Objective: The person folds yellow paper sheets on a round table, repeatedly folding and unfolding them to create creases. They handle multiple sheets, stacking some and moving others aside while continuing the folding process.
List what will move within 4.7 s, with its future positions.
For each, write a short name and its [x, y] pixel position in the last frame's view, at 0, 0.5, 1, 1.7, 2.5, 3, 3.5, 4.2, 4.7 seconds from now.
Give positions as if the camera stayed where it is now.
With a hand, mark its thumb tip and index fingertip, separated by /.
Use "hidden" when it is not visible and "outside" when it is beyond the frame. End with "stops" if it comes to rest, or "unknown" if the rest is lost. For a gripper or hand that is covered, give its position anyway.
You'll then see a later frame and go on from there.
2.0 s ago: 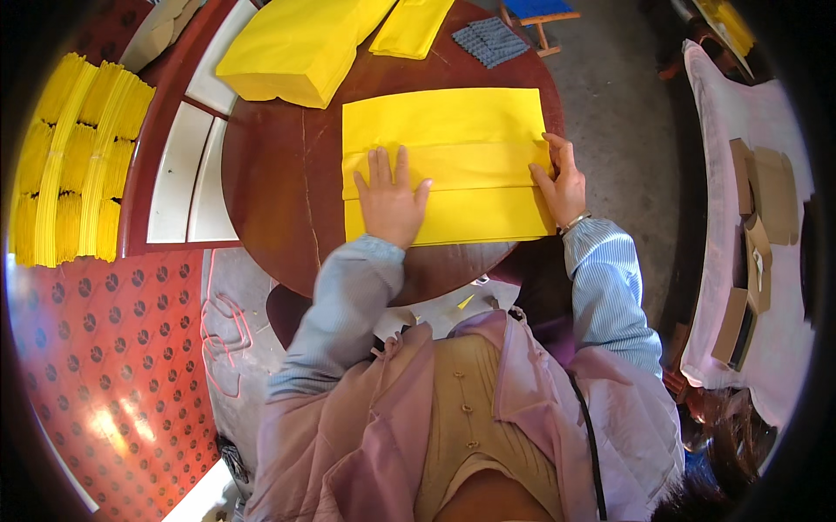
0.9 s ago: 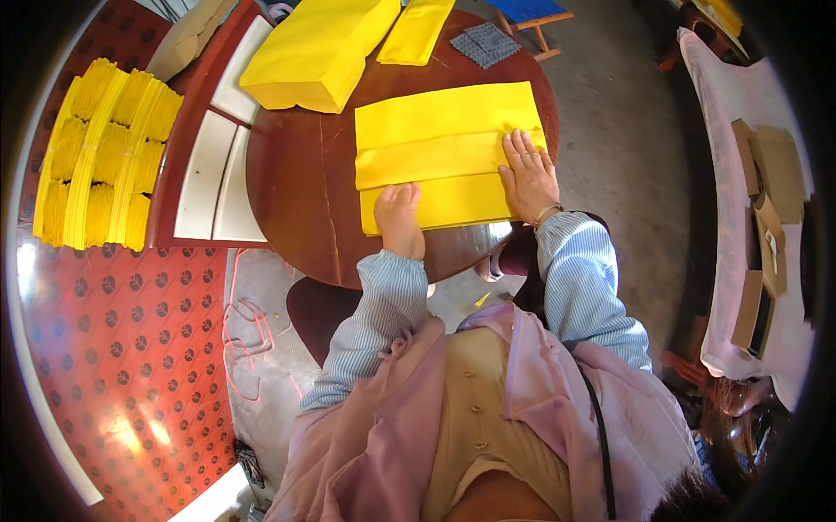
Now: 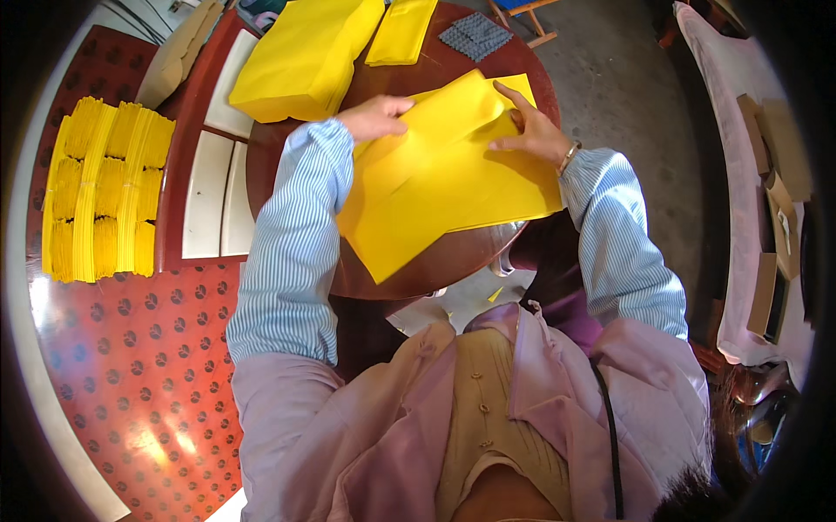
folded yellow paper with pink stripe: [418, 163] [416, 175] [415, 184] [444, 166] [443, 163] [443, 163] [441, 165] [443, 158] [433, 156]
left hand: [404, 133]/[427, 119] [476, 178]/[481, 142] [491, 178]/[488, 140] [373, 224]/[380, 206] [380, 212]/[370, 194] [373, 207]/[361, 207] [375, 205]/[338, 192] [401, 187]/[396, 159] [440, 169]/[403, 145]
right hand: [489, 142]/[495, 86] [553, 180]/[554, 138] [542, 155]/[530, 138] [549, 151]/[544, 139] [545, 149]/[540, 127] [534, 135]/[537, 107] [536, 139]/[540, 108] [528, 135]/[532, 103] [442, 172]/[427, 137]

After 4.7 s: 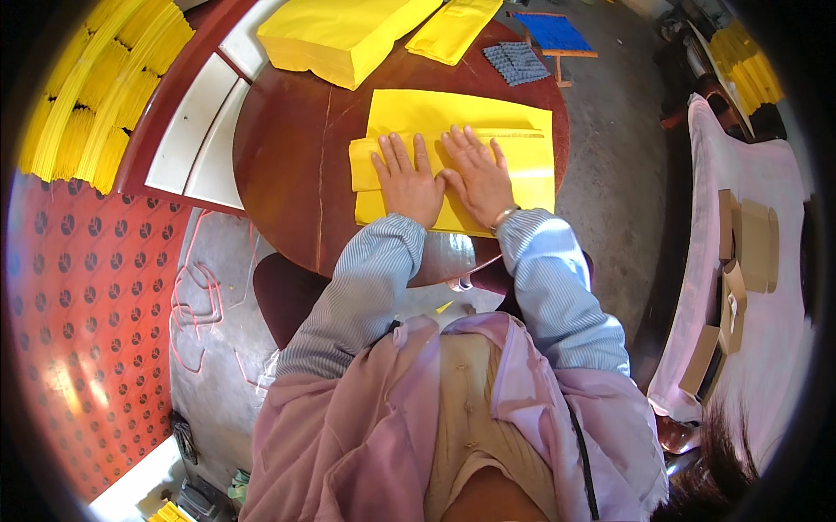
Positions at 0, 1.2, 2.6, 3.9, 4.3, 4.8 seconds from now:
folded yellow paper with pink stripe: [441, 157] [443, 160] [443, 158] [458, 162] [460, 160] [452, 161]
left hand: [442, 171]/[415, 136] [412, 182]/[399, 184] [418, 181]/[434, 172] [443, 191]/[456, 175] [459, 194]/[462, 179] [425, 186]/[420, 183]
right hand: [446, 175]/[445, 137] [468, 177]/[476, 175] [462, 181]/[455, 167] [525, 197]/[522, 187] [483, 189]/[484, 177] [517, 193]/[519, 189]

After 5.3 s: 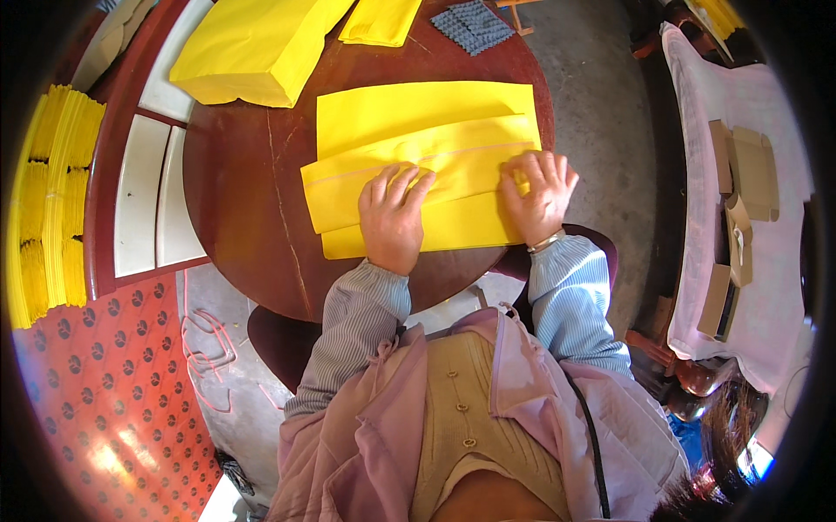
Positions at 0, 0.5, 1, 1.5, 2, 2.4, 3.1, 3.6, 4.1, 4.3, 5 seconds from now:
folded yellow paper with pink stripe: [431, 159] [410, 170] [403, 173] [403, 174] [412, 162] [419, 170] [460, 151] [426, 168] [424, 166] [415, 165] [313, 193]
left hand: [412, 198]/[429, 175] [378, 223]/[373, 209] [350, 233]/[344, 218] [338, 226]/[331, 219] [414, 175]/[393, 128] [404, 200]/[364, 156] [401, 197]/[380, 156] [404, 198]/[372, 154] [391, 188]/[359, 151] [346, 182]/[318, 151] [230, 147]/[227, 137]
right hand: [509, 171]/[514, 167] [455, 185]/[450, 176] [458, 185]/[450, 172] [458, 184]/[446, 169] [458, 187]/[442, 170] [489, 182]/[485, 161] [399, 209]/[392, 165] [479, 153]/[487, 113] [495, 142]/[488, 111] [491, 142]/[485, 111] [397, 218]/[389, 182]

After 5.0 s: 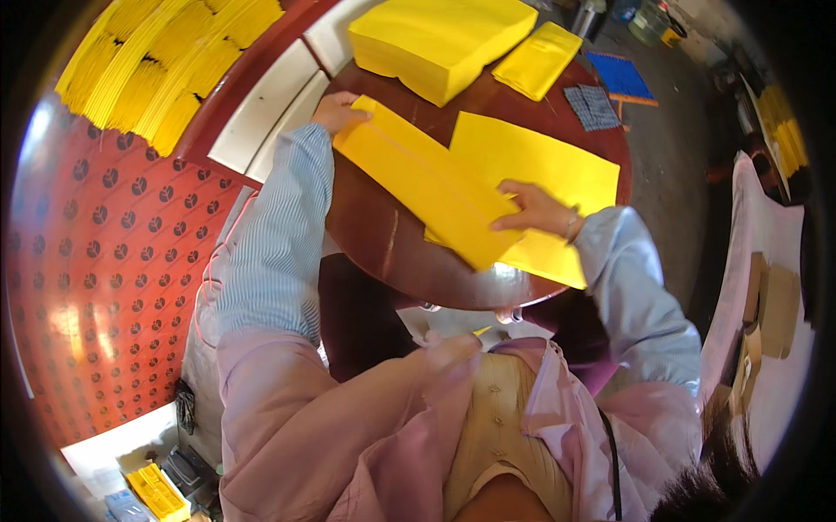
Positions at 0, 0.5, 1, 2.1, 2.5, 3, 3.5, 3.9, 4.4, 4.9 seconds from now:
folded yellow paper with pink stripe: [428, 180] [355, 183] [358, 171] [361, 144] stops
left hand: [369, 112]/[366, 104] [373, 175]/[370, 143] unknown
right hand: [491, 228]/[491, 200] [396, 261]/[387, 217] [366, 278]/[369, 222] [550, 240]/[547, 226] [552, 240]/[546, 228] [535, 238]/[530, 229] [582, 153]/[581, 162] [564, 94]/[559, 89] [546, 87]/[541, 88] [543, 80]/[544, 84]

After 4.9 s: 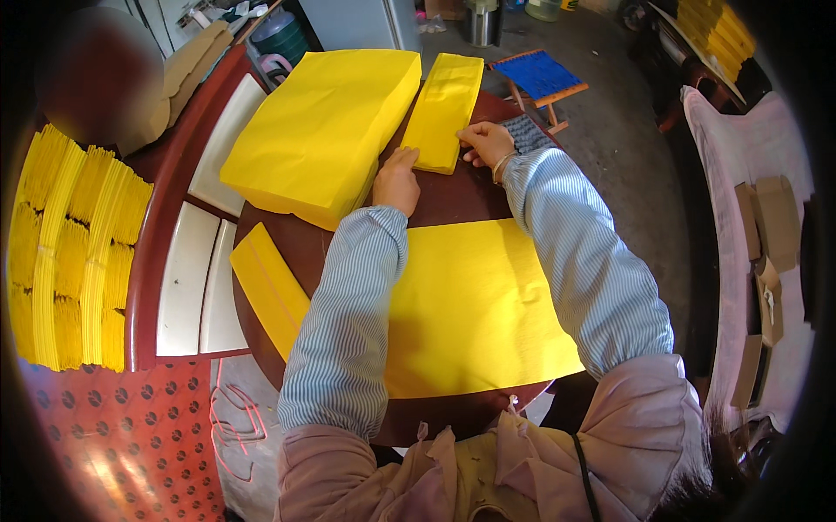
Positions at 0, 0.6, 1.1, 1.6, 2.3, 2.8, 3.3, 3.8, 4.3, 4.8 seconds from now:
folded yellow paper: [443, 111] [439, 117] [486, 300] [488, 321] [473, 316] [461, 310] [480, 309] [481, 308] [473, 296] [477, 307]
left hand: [405, 172]/[415, 151] [446, 182]/[439, 185] [439, 348]/[430, 313] [391, 332]/[379, 281] [458, 331]/[451, 291] [429, 302]/[407, 260] [445, 303]/[423, 262] [428, 286]/[406, 247] [438, 352]/[441, 342] [477, 337]/[479, 323]
right hand: [457, 133]/[459, 136] [446, 111]/[451, 119] [532, 290]/[525, 275] [575, 323]/[582, 300] [488, 341]/[492, 298] [462, 343]/[485, 292] [515, 307]/[535, 266] [529, 303]/[537, 267] [549, 279]/[551, 268] [554, 286]/[556, 276]

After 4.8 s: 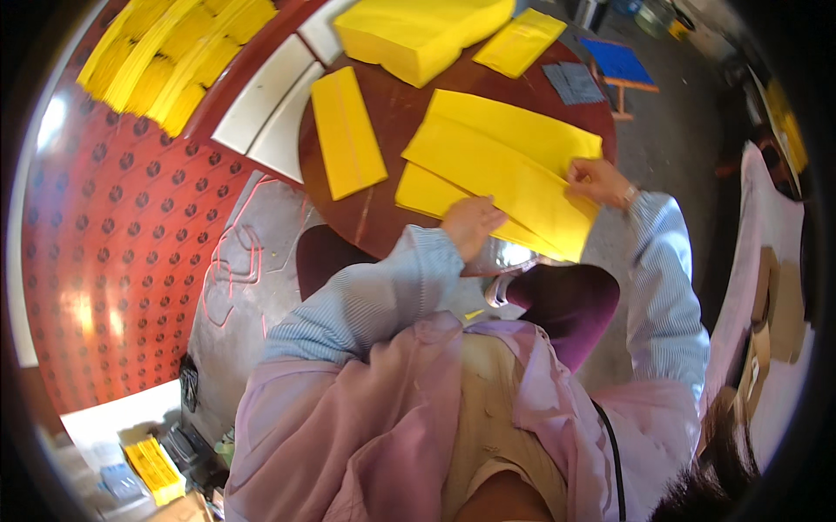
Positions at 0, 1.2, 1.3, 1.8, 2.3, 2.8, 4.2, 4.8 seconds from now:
folded yellow paper: [499, 176] [420, 161] [371, 154] [332, 128] [336, 126] [335, 134] [365, 101] [365, 101]
wide creased yellow paper sheet: hidden [532, 171] [532, 171] [532, 171] [532, 171] [532, 171] [502, 188] [503, 178]
left hand: [490, 201]/[495, 197] [424, 168]/[430, 146] [381, 144]/[389, 126] [335, 107]/[335, 107] [336, 106]/[331, 109] [370, 101]/[358, 81] [441, 148]/[435, 118] [435, 113]/[422, 101]
right hand: [567, 192]/[572, 185] [524, 215]/[517, 202] [483, 210]/[478, 196] [375, 162]/[386, 153] [381, 162]/[390, 160] [378, 156]/[392, 149] [607, 177]/[609, 188] [606, 167]/[607, 165]

